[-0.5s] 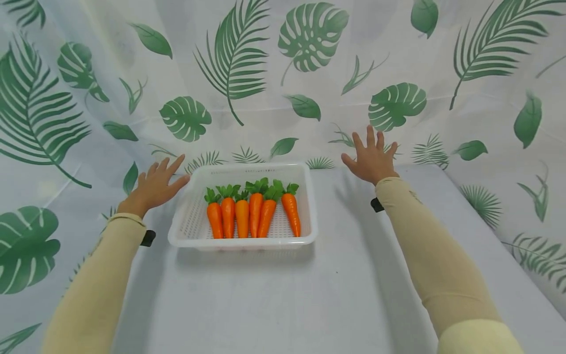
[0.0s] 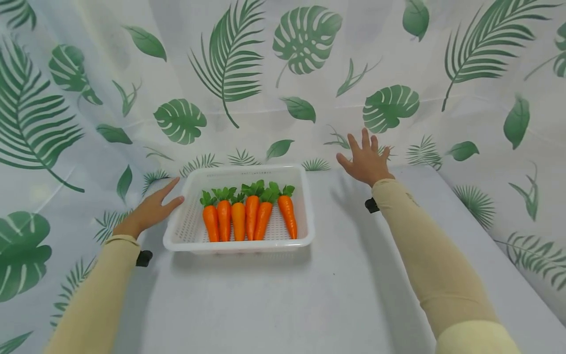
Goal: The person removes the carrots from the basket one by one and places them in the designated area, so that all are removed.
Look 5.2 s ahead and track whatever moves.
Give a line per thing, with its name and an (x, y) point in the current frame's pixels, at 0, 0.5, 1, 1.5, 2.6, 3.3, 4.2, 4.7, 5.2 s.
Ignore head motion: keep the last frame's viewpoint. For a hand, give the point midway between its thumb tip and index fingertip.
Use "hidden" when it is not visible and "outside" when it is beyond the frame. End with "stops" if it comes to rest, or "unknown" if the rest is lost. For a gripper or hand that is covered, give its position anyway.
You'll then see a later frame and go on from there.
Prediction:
right hand: (353, 146) (346, 137) (329, 135) (308, 143) (280, 174) (278, 188) (277, 197) (281, 202) (280, 197)

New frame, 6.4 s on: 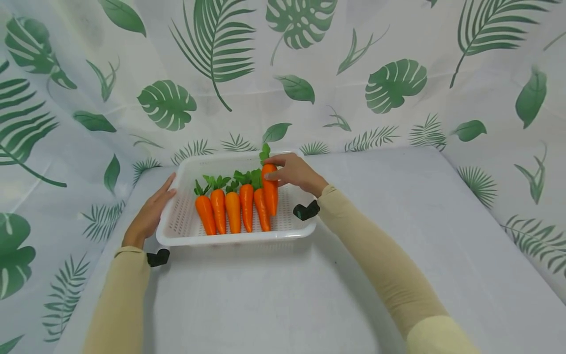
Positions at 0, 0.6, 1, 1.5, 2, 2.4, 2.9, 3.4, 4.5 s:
orange carrot with green leaves: (271, 186) (283, 177) (296, 172) (314, 168) (327, 179) (324, 189) (321, 195) (320, 199) (320, 200)
right hand: (274, 170) (287, 162) (301, 157) (319, 152) (333, 163) (330, 174) (328, 181) stops

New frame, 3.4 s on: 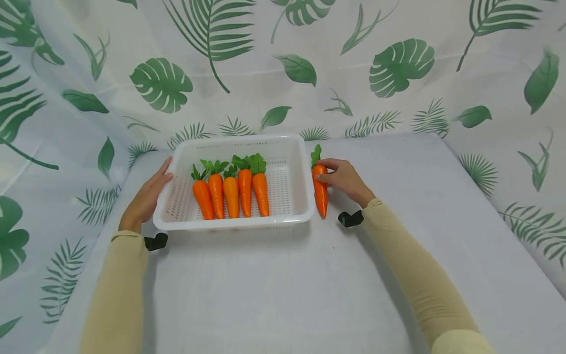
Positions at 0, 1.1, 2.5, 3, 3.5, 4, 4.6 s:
right hand: (325, 170) (328, 171) (330, 130) (320, 120) (302, 122) (291, 123) (274, 135)

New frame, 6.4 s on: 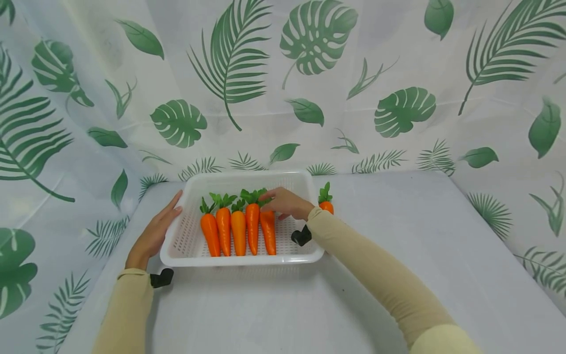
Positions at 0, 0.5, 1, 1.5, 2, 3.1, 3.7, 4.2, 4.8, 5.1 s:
orange carrot with green leaves: (268, 227) (268, 228) (267, 227) (267, 226) (266, 223) (263, 218) (273, 211) (288, 204) (311, 203) (322, 202)
right hand: (269, 206) (269, 211) (271, 214) (273, 214) (271, 209) (270, 201) (280, 192) (296, 185) (319, 182) (329, 182)

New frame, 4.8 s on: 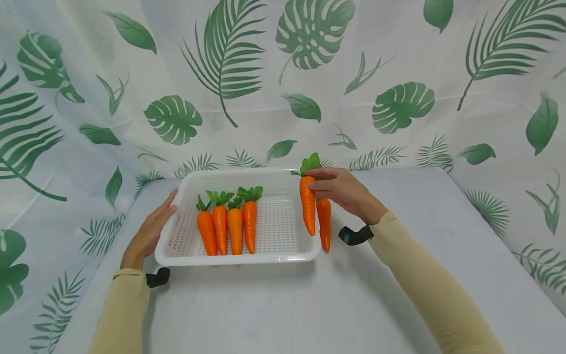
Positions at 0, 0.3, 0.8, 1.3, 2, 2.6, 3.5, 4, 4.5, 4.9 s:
orange carrot with green leaves: (308, 201) (318, 196) (333, 199) (343, 206) (344, 214) (341, 216) (335, 214) stops
right hand: (316, 180) (326, 179) (343, 183) (351, 190) (349, 201) (346, 201) (357, 186) unknown

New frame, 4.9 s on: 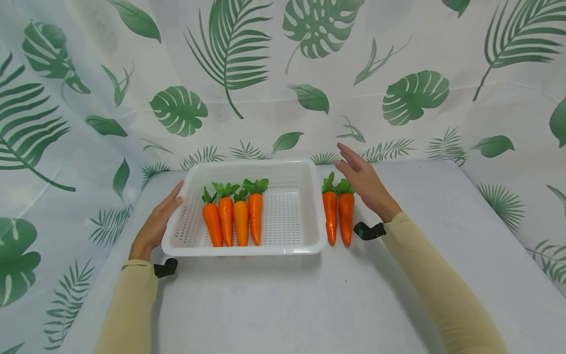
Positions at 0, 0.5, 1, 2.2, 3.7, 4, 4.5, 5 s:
right hand: (345, 152) (325, 142) (296, 142) (258, 163) (253, 201) stops

